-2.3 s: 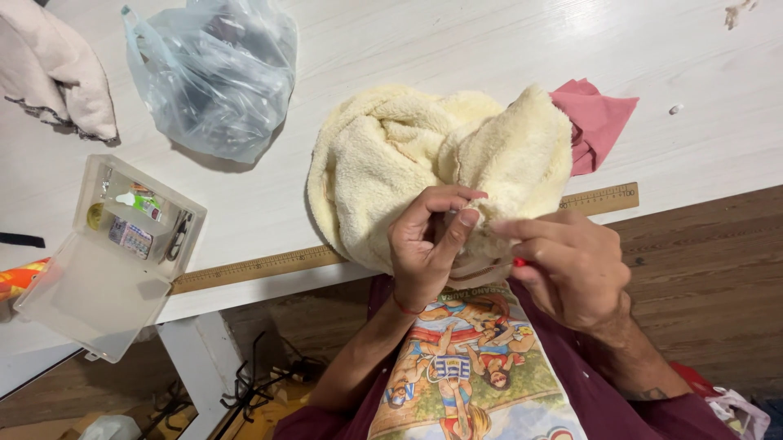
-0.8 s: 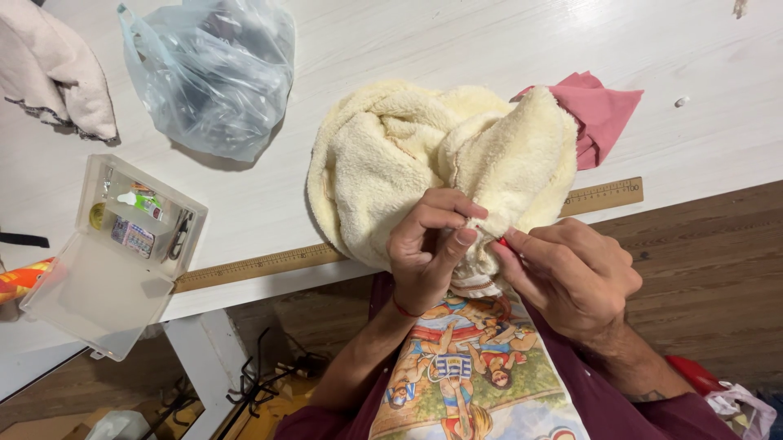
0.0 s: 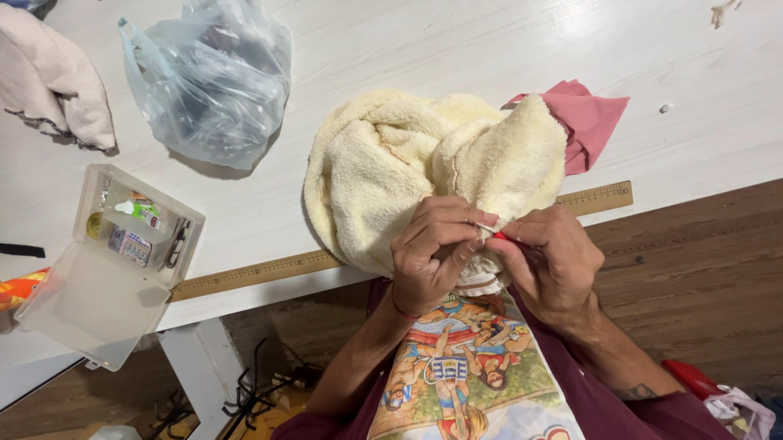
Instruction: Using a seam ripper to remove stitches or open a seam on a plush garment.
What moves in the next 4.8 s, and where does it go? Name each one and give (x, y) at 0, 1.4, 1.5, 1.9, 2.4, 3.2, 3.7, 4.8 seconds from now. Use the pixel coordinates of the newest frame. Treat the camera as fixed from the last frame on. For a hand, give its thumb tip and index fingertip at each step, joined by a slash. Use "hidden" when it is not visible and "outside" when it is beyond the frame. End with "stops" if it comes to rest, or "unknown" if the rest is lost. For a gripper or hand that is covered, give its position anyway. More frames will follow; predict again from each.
cream plush garment: (431, 171) (432, 167) (433, 169) (438, 160) (457, 169) (430, 157) (430, 169) (437, 199)
red seam ripper: (499, 236) (585, 225) (570, 228) (565, 259) (557, 279) (558, 247) (583, 204) (648, 184)
left hand: (486, 238)/(473, 235) (461, 217)/(451, 212) (472, 223)/(462, 214) (458, 204)/(475, 191) (438, 204)/(443, 199) (453, 213)/(464, 213) (256, 196)/(255, 202) (500, 145)/(509, 92)
right hand: (488, 241)/(511, 228) (492, 243)/(552, 215) (485, 237)/(543, 220) (478, 264)/(544, 246) (510, 226)/(548, 256) (501, 212)/(540, 231) (515, 198)/(557, 186) (578, 171)/(632, 170)

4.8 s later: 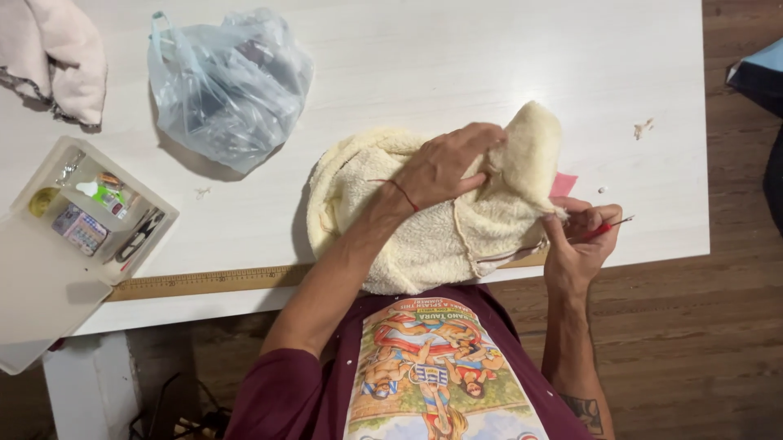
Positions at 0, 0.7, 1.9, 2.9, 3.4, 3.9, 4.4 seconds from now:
cream plush garment: (428, 220) (420, 214) (440, 212) (414, 200) (434, 213) (411, 200) (423, 205)
red seam ripper: (598, 231) (605, 243) (577, 174) hidden hidden (563, 225) (578, 226)
left hand: (489, 181)/(503, 141) (456, 261)/(439, 262) (415, 191)/(415, 191) (454, 267)/(424, 268) (369, 231)/(370, 228) (420, 285)/(402, 274) (358, 250)/(358, 234)
right hand: (546, 214)/(587, 219) (513, 254)/(565, 216) (530, 172)/(566, 167) (533, 285)/(558, 267) (560, 297)/(580, 298) (515, 258)/(559, 216) (522, 247)/(559, 219)

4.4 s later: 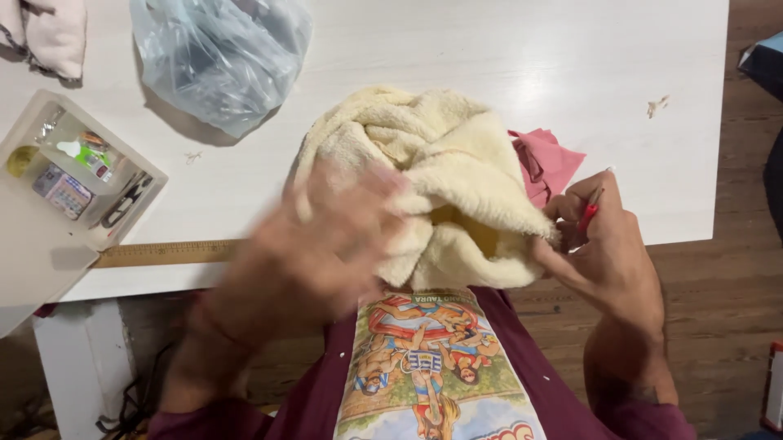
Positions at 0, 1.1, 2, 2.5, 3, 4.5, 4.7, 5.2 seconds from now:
cream plush garment: (431, 186) (332, 232) (320, 244) (293, 217) (345, 155) (316, 226) (278, 229) (223, 213)
red seam ripper: (589, 214) (353, 117) (286, 144) outside (658, 20) (292, 141) (315, 71) outside
left hand: (367, 227)/(369, 210) (284, 237)/(274, 204) (334, 242)/(302, 198) (263, 220)/(254, 146) (166, 282)/(173, 207) (315, 251)/(267, 215) (236, 276)/(240, 224) (49, 254)/(111, 163)
right hand: (530, 233)/(569, 206) (378, 193)/(356, 128) (327, 217)/(298, 150) (407, 131)/(367, 39) (604, 142)/outside (347, 222)/(286, 140) (356, 216)/(296, 97) (415, 82)/outside

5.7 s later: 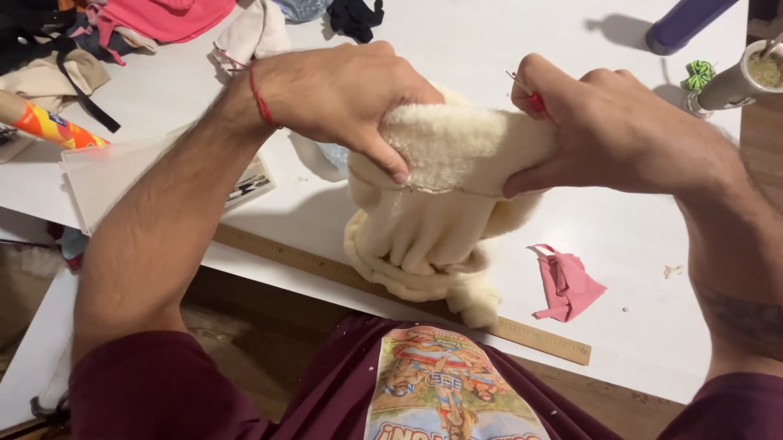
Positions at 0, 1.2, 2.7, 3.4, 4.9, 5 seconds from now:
cream plush garment: (440, 202) (420, 200) (436, 244) (449, 228) (440, 215) (437, 216)
red seam ripper: (535, 100) (535, 102) hidden hidden (540, 203) (540, 209)
left hand: (399, 182)/(432, 134) (391, 164)/(385, 150) (380, 256)/(385, 230) (360, 244)/(359, 229) (409, 164)/(378, 108) (408, 147)/(379, 104)
right hand: (511, 189)/(536, 106) (513, 178)/(526, 101) (525, 372)/(548, 364) (549, 348)/(586, 320) (495, 206)/(530, 200) (490, 213)/(532, 204)

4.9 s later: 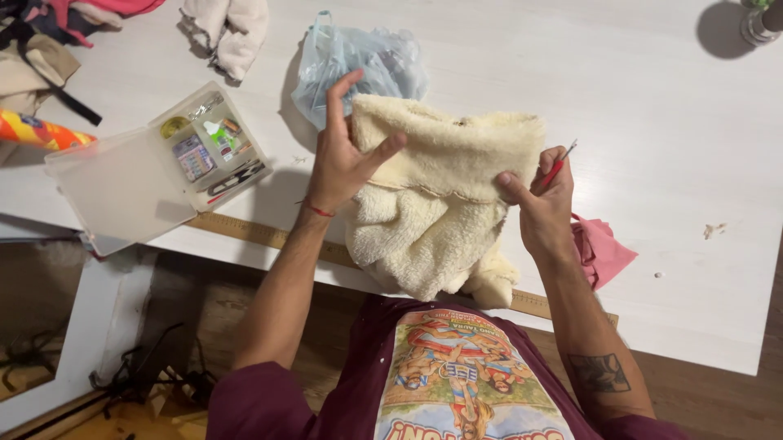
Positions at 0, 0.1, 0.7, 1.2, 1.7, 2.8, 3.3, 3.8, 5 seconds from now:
cream plush garment: (438, 196) (436, 196) (434, 214) (422, 212) (409, 201) (390, 209) (406, 213) (438, 214) (442, 206)
red seam ripper: (553, 171) (554, 177) (566, 274) (541, 293) (484, 289) (547, 183) (553, 191) stops
left hand: (396, 143)/(354, 82) (393, 123)/(358, 75) (372, 250)/(376, 233) (352, 226)/(337, 231) (279, 235)/(269, 226) (342, 266)/(329, 265) (420, 307)/(420, 312) (470, 319)/(466, 300) (481, 255)/(486, 227)
right hand: (501, 178)/(542, 166) (497, 184)/(544, 170) (496, 274)/(535, 255) (475, 285)/(519, 269) (439, 273)/(475, 270) (534, 182)/(554, 180) (431, 284)/(442, 245) (489, 272)/(501, 272) (481, 270)/(486, 252)

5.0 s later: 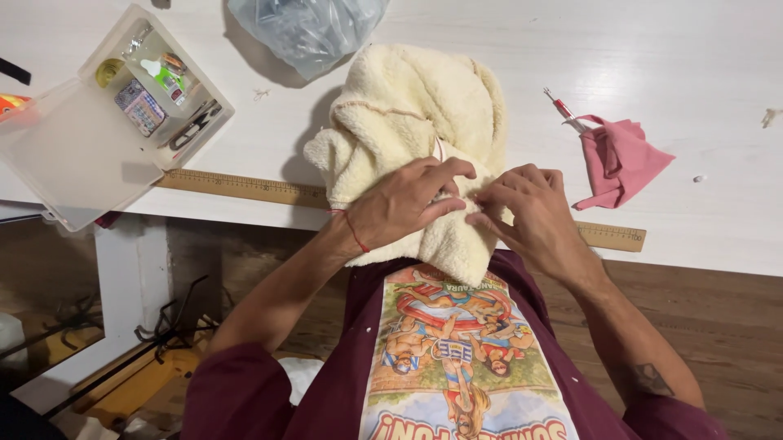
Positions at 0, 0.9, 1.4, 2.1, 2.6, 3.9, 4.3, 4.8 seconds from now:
left hand: (464, 210)/(469, 175) (469, 203)/(457, 190) (479, 206)/(469, 190) (473, 213)/(468, 196) (467, 222)/(467, 197) (443, 243)/(452, 234) (451, 242)/(455, 224) (452, 235)/(457, 223)
right hand: (471, 222)/(476, 201) (462, 246)/(499, 189) (485, 223)/(484, 192) (473, 221)/(497, 182) (484, 218)/(488, 205) (477, 233)/(485, 222) (484, 242)/(486, 239) (482, 244)/(485, 241)

